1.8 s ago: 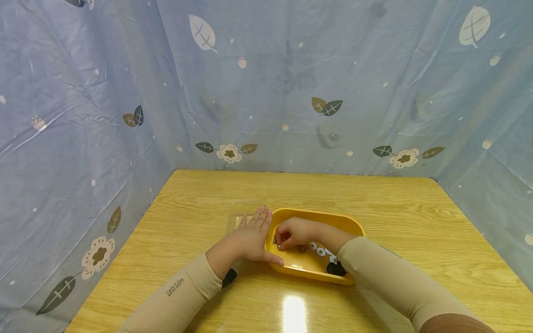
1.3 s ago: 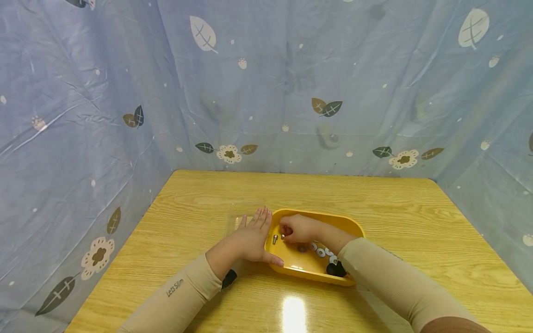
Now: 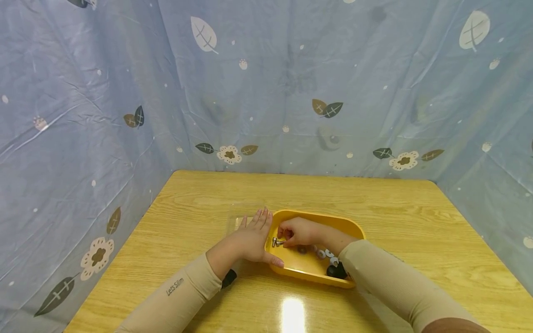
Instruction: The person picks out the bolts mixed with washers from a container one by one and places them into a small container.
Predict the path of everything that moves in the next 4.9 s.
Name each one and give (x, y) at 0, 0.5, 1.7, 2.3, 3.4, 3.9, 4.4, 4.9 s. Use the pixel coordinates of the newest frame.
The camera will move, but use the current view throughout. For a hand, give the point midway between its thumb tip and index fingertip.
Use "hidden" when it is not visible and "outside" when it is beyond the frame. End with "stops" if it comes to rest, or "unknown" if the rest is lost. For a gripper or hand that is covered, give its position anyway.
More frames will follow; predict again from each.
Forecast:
small silver bolt: (280, 243) (282, 240) (279, 234) (278, 236) (279, 231) (287, 220) (295, 211) (293, 211)
right hand: (284, 245) (287, 242) (283, 236) (280, 239) (281, 237) (289, 225) (297, 216) (295, 215)

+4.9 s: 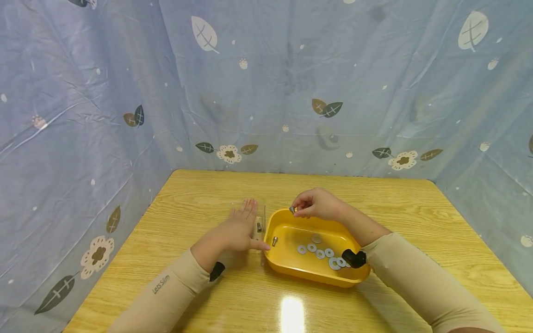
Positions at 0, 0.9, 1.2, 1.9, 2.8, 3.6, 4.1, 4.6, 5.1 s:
small silver bolt: (292, 210) (286, 204) (273, 197) (245, 202) (250, 233) (250, 233) (250, 233) (250, 233) hidden
left hand: (264, 224) (237, 224) (238, 223) (238, 223) (237, 223) (238, 223) (237, 224) (254, 225) (275, 237)
right hand: (295, 215) (287, 208) (274, 202) (247, 207) (247, 212) (273, 203) (297, 210) (297, 214) (290, 219)

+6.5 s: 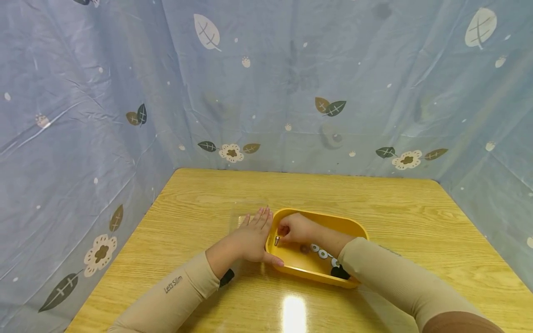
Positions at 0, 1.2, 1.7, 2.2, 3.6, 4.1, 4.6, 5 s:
small silver bolt: (277, 240) (277, 238) (277, 238) (279, 235) (298, 203) (297, 200) (290, 193) (274, 189)
left hand: (280, 238) (279, 238) (279, 239) (280, 239) (250, 220) unknown
right hand: (281, 242) (280, 238) (278, 241) (280, 241) (300, 208) (299, 205) (292, 198) (275, 193)

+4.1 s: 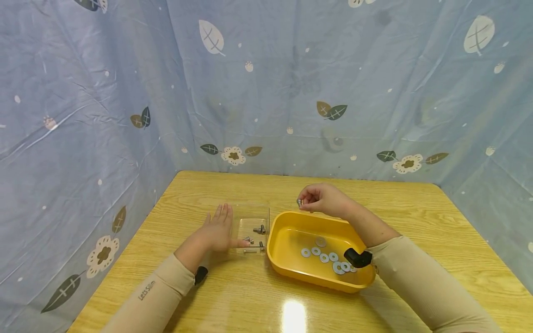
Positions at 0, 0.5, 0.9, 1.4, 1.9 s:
small silver bolt: (299, 202) (292, 195) (277, 191) (256, 201) hidden
right hand: (301, 207) (294, 201) (277, 195) (257, 206) (253, 210)

